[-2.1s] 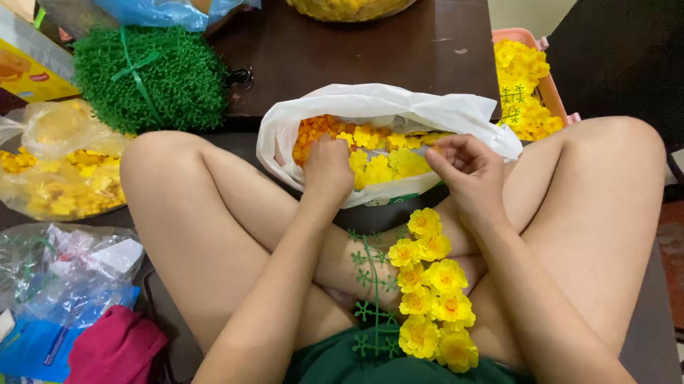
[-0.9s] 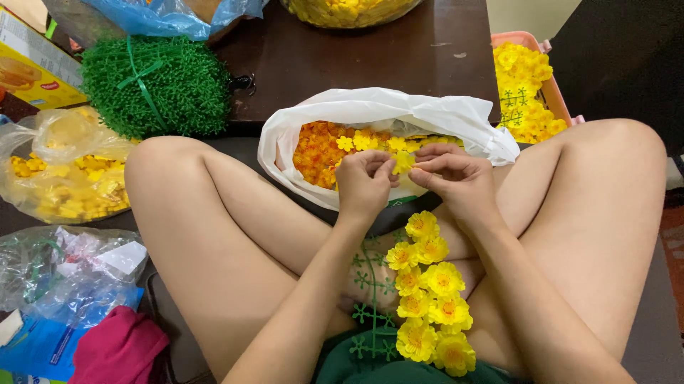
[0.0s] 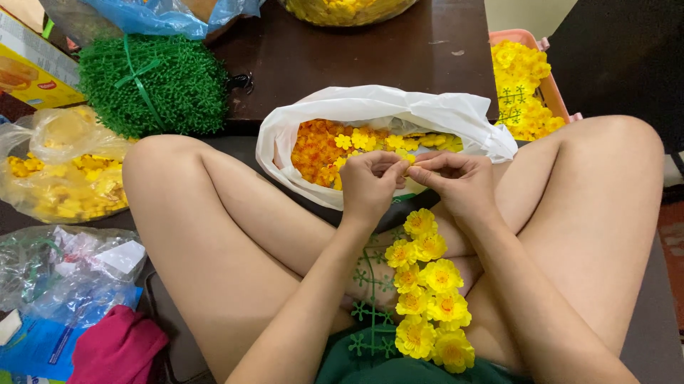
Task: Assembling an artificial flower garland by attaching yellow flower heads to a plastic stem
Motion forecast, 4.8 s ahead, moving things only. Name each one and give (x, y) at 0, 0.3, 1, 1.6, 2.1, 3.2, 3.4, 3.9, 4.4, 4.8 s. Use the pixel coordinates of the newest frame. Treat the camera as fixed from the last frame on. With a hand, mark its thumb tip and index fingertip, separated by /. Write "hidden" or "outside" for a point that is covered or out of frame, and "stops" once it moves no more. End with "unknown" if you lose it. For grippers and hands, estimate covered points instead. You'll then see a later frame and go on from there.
yellow artificial flower head: (406, 159) (405, 160) (416, 160) (428, 162) (430, 162) (413, 163) (413, 164) (421, 164) (417, 168) (413, 164)
left hand: (405, 162)/(402, 159) (405, 162)/(398, 161) (409, 157)/(410, 162) (382, 185)/(383, 193) (396, 157)/(401, 153) (406, 158)/(405, 155) (407, 159)/(411, 156) (370, 155)/(387, 140) (403, 151)/(404, 147) (399, 159)/(402, 160)
right hand: (408, 171)/(416, 164) (406, 171)/(417, 162) (410, 169)/(423, 160) (416, 170)/(431, 152) (419, 170)/(431, 154) (406, 176)/(419, 165) (409, 173)/(421, 162) (417, 169)/(433, 152) (412, 173)/(423, 160) (415, 175)/(427, 164)

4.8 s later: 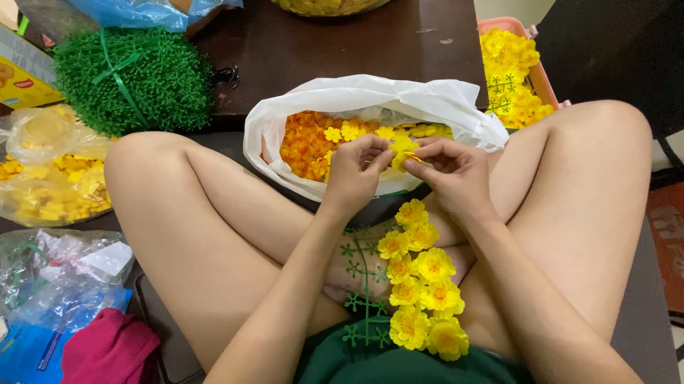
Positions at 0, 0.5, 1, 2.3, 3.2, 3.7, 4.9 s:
green plastic garland stem with yellow flowers: (405, 284) (405, 284) (406, 281) (403, 266) (414, 282) (413, 290) (379, 242)
yellow artificial flower head: (403, 154) (403, 157) (399, 169) (411, 201) (411, 212) (412, 228) (368, 191)
left hand: (389, 149)/(392, 150) (389, 159)/(395, 161) (388, 221)/(378, 228) (399, 190)/(399, 195) (404, 206)/(408, 208) (397, 219)/(402, 215) (333, 142)/(339, 140)
right hand: (405, 165)/(417, 153) (403, 166)/(419, 157) (399, 169)/(407, 153) (414, 206)/(418, 205) (411, 208)/(411, 210) (399, 224)/(396, 207) (398, 159)/(400, 144)

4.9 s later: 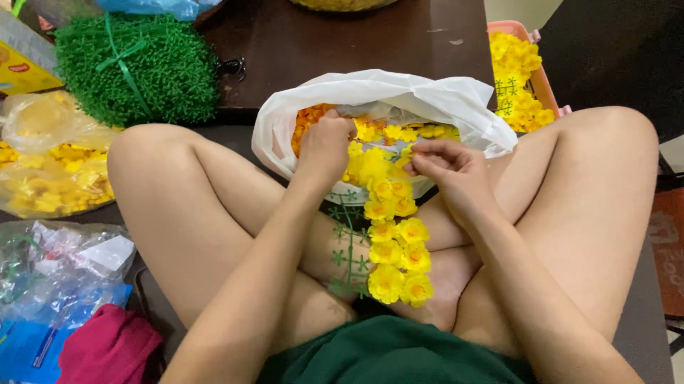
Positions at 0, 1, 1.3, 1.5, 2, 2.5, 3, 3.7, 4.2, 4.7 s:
yellow artificial flower head: (409, 156) (412, 160) (411, 164) (411, 164) (410, 159) (403, 161) (412, 157) (453, 160) (446, 159) (435, 157)
left hand: (345, 141)/(350, 139) (341, 134)/(333, 151) (345, 135)/(342, 139) (347, 133)/(344, 140) (356, 146)/(345, 128) (395, 154)/(390, 146) (407, 154)/(409, 149) (423, 136)/(420, 131) (419, 141)/(415, 133) (430, 152)/(433, 146)
right hand: (413, 160)/(415, 145) (416, 163)/(417, 149) (419, 165)/(416, 151) (419, 166)/(415, 153) (415, 166)/(415, 149) (410, 161)/(418, 149) (409, 164)/(417, 157) (453, 159)/(470, 144) (437, 163)/(452, 145) (432, 169)/(444, 158)

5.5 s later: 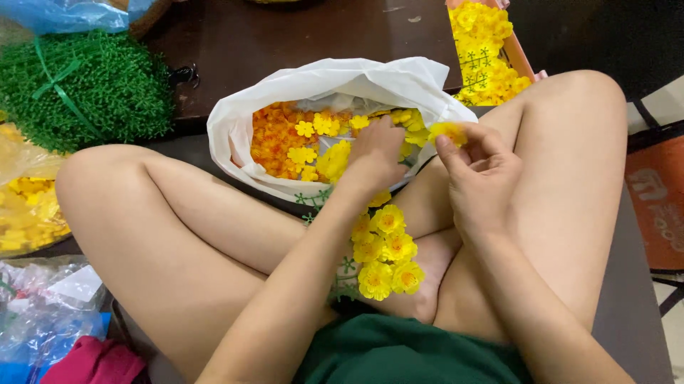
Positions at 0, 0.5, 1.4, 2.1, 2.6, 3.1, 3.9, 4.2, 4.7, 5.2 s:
green plastic garland stem with yellow flowers: (372, 240) (372, 240) (372, 240) (372, 240) (369, 236) (374, 237) (379, 239) (382, 253) stops
yellow artificial flower head: (446, 133) (418, 143) (384, 160) (393, 156) (388, 162) (371, 172) (361, 179) (362, 196) (347, 203) (351, 204)
left hand: (402, 167)/(396, 150) (397, 162)/(389, 148) (364, 158)/(370, 163) (336, 170)/(348, 168) (306, 203)/(314, 205) (341, 173)/(338, 166) (343, 175)/(352, 169) (343, 194)/(350, 190) (323, 200)/(330, 197) (280, 161)/(280, 155)
right hand: (441, 134)/(457, 123) (413, 152)/(428, 133) (385, 174)/(394, 162) (381, 171)/(401, 151) (376, 176)/(389, 153) (367, 191)/(374, 171) (355, 187)/(357, 185) (355, 201)/(358, 197) (337, 227)/(346, 203) (308, 158)/(312, 150)

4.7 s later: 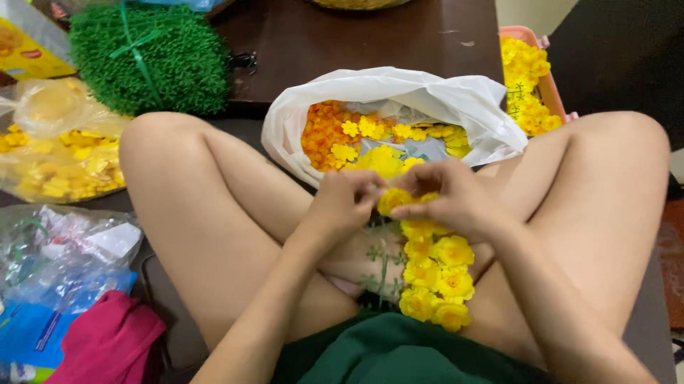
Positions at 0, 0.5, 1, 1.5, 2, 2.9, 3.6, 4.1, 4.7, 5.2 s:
yellow artificial flower head: hidden hidden (396, 132) (415, 160) (414, 161) (422, 161) (504, 162) (485, 162) (455, 154) (468, 153)
left hand: (377, 192)/(383, 189) (332, 151)/(332, 146) (373, 144)/(358, 138) (411, 160)/(405, 154) (422, 170)/(421, 150) (419, 174)/(427, 158) (465, 153)/(445, 144) (457, 160)/(453, 148) (452, 143)/(453, 136) (462, 151)/(473, 144)
right hand: (390, 218)/(401, 198) (355, 154)/(360, 147) (396, 147)/(400, 125) (424, 162)/(429, 154) (418, 168)/(427, 162) (423, 164)/(434, 159) (497, 163)/(511, 146) (474, 166)/(486, 148) (453, 157)/(465, 147) (465, 154)/(481, 148)

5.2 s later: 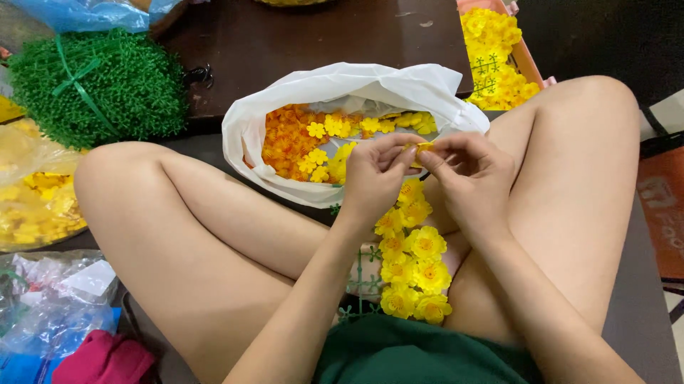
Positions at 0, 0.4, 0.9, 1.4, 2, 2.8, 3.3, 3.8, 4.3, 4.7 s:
green plastic garland stem with yellow flowers: (394, 254) (394, 254) (394, 254) (394, 254) (394, 254) (394, 254) (393, 254) (387, 240) stops
yellow artificial flower head: (421, 148) (438, 145) (446, 142) (423, 157) (397, 168) (414, 164) (384, 175) (375, 176) (362, 182) (360, 183)
left hand: (415, 146)/(425, 138) (418, 133)/(414, 127) (398, 116)/(399, 104) (357, 150)/(356, 148) (397, 148)/(391, 146) (400, 153)/(405, 155) (332, 210)/(318, 212) (346, 171)/(341, 162) (349, 172)/(354, 163) (347, 177)/(353, 168)
right hand: (417, 150)/(432, 141) (435, 145)/(445, 130) (438, 143)/(444, 127) (415, 159)/(422, 142) (395, 173)/(401, 161) (401, 169)/(413, 141) (381, 188)/(387, 167) (373, 197)/(371, 187) (360, 182)/(366, 178) (357, 184)/(359, 183)

